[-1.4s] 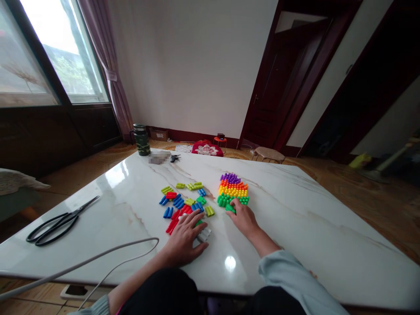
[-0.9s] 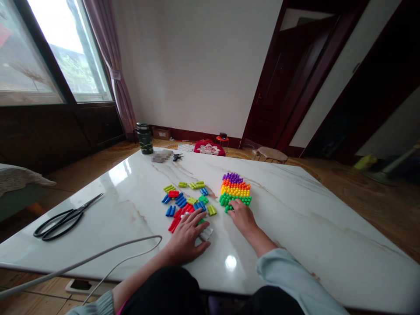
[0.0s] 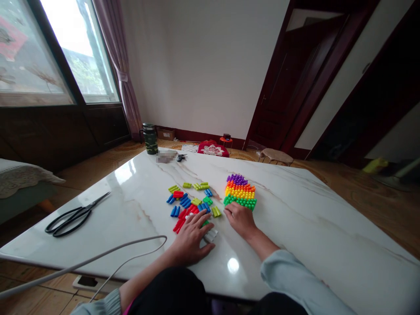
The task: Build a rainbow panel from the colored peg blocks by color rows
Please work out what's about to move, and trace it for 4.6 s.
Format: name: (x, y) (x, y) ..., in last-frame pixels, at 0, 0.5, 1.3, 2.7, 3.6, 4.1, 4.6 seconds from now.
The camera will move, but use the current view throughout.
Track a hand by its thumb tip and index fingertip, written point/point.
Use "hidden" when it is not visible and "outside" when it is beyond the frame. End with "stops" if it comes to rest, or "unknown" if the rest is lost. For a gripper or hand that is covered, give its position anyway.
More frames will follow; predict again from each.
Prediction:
green peg block: (208, 200) (223, 205) (246, 213) (236, 209) stops
green peg block: (206, 224) (206, 224) hidden (202, 222) (256, 207) (247, 211) (248, 210)
left hand: (211, 245)/(215, 227) (212, 245)/(214, 227) (210, 244)/(215, 226) (194, 225)/(203, 208) (197, 227)/(204, 207) (197, 227)/(205, 207) unknown
right hand: (226, 209)/(224, 210) (209, 202)/(204, 199) (245, 215)/(242, 211) (206, 222)/(206, 221) (257, 209)/(258, 207) (249, 214)/(250, 211) (249, 213)/(246, 217)

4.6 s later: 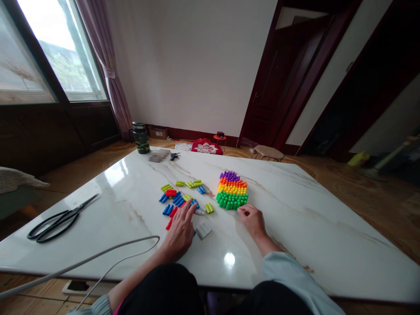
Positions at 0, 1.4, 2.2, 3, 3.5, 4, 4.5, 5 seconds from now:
lime green peg block: (197, 183) (197, 183) (195, 173) (209, 199) (212, 200) (218, 206) (228, 195) (248, 208)
lime green peg block: (190, 185) (190, 185) hidden hidden hidden hidden (221, 196) (207, 196)
right hand: (240, 208)/(238, 212) (220, 220)/(221, 225) (221, 220)/(221, 224) (209, 224)/(216, 230) (208, 223)/(212, 223) (215, 210)/(219, 199) (225, 201)/(228, 194) (251, 213)/(251, 208)

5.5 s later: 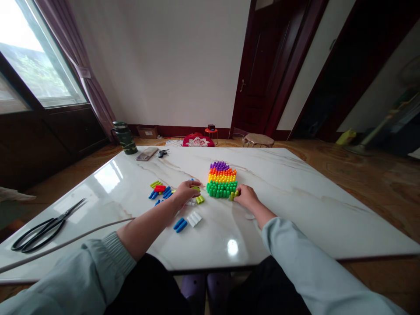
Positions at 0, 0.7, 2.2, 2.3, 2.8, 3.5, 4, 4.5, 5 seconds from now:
lime green peg block: (196, 185) (207, 189) (225, 196) (226, 198) hidden hidden hidden (226, 197) (226, 197)
lime green peg block: (199, 199) (199, 199) (199, 199) (199, 199) (200, 199) (208, 185) (215, 173) (239, 195) (234, 195)
left hand: (203, 194)/(201, 186) (210, 194)/(208, 185) (210, 191)/(208, 188) (208, 190)/(208, 188) (197, 199)/(207, 195) (201, 198)/(204, 194) (217, 175)/(214, 172) (207, 179)/(205, 177) (199, 179)/(199, 177)
right hand: (236, 199)/(236, 194) (213, 193)/(212, 186) (227, 198)/(225, 195) (228, 195)/(227, 192) (227, 208)/(225, 207) (216, 196)/(213, 192) (215, 176)/(217, 174) (243, 196)/(242, 192) (239, 197)/(237, 195)

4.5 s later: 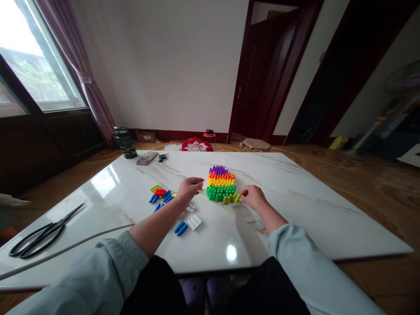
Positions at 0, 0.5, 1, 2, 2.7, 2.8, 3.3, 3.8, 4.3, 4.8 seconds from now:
lime green peg block: (156, 188) (156, 188) (157, 187) (164, 193) hidden hidden hidden hidden (212, 197) (216, 201)
lime green peg block: (177, 193) (177, 193) (177, 193) (177, 193) (191, 191) (191, 193) (186, 197) hidden hidden hidden
left hand: (207, 183)/(204, 181) (199, 183)/(199, 181) (155, 197)/(157, 184) (166, 196)/(164, 191) (186, 199)/(195, 197) (185, 198)/(194, 198) (195, 198)/(194, 193) (204, 195)/(207, 193) (208, 198)/(211, 196) (212, 202)/(214, 199)
right hand: (241, 199)/(240, 196) (237, 201)/(235, 198) (229, 194)/(228, 193) (219, 196)/(219, 198) (217, 197)/(216, 198) (218, 197)/(216, 198) (220, 194)/(219, 195) (214, 197)/(213, 192) (216, 199)/(213, 198) (229, 189)/(229, 189)

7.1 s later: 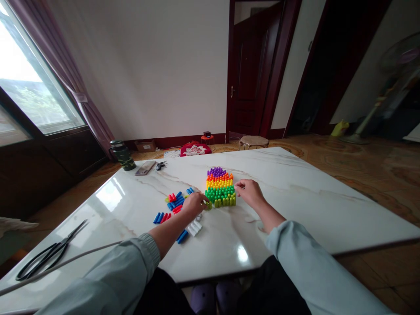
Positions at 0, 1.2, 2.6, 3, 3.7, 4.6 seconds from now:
left hand: (205, 207)/(209, 202) (206, 203)/(208, 200) (204, 198)/(205, 194) (209, 196)/(209, 193) (214, 192)/(215, 199) (218, 218)/(223, 213)
right hand: (237, 187)/(234, 189) (246, 194)/(242, 193) (234, 195)/(227, 192) (236, 194)/(230, 192) (235, 197)/(228, 198) (231, 208)/(233, 199)

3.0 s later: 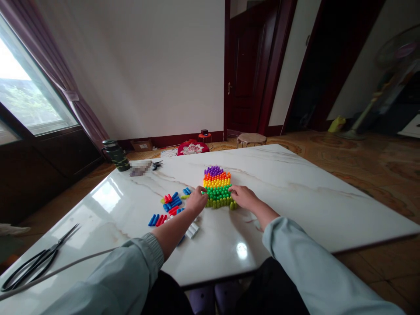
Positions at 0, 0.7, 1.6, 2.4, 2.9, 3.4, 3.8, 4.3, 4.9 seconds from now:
single lime green peg: (163, 201) (163, 201) (163, 201) (163, 201) (163, 201) (161, 196) (160, 192) (158, 187) (210, 184)
left hand: (206, 196)/(206, 193) (210, 192)/(212, 199) (215, 218)/(220, 213) (210, 214)/(211, 217) (202, 206)/(203, 205) (171, 196)/(175, 190) (161, 210)/(173, 195) (163, 188)/(163, 184) (215, 187)/(212, 183)
right hand: (234, 194)/(228, 191) (232, 196)/(226, 197) (228, 208)/(230, 198) (230, 210)/(234, 202) (229, 209)/(233, 210) (234, 204)/(239, 207) (229, 204)/(233, 205) (233, 188)/(232, 189) (212, 188)/(211, 184)

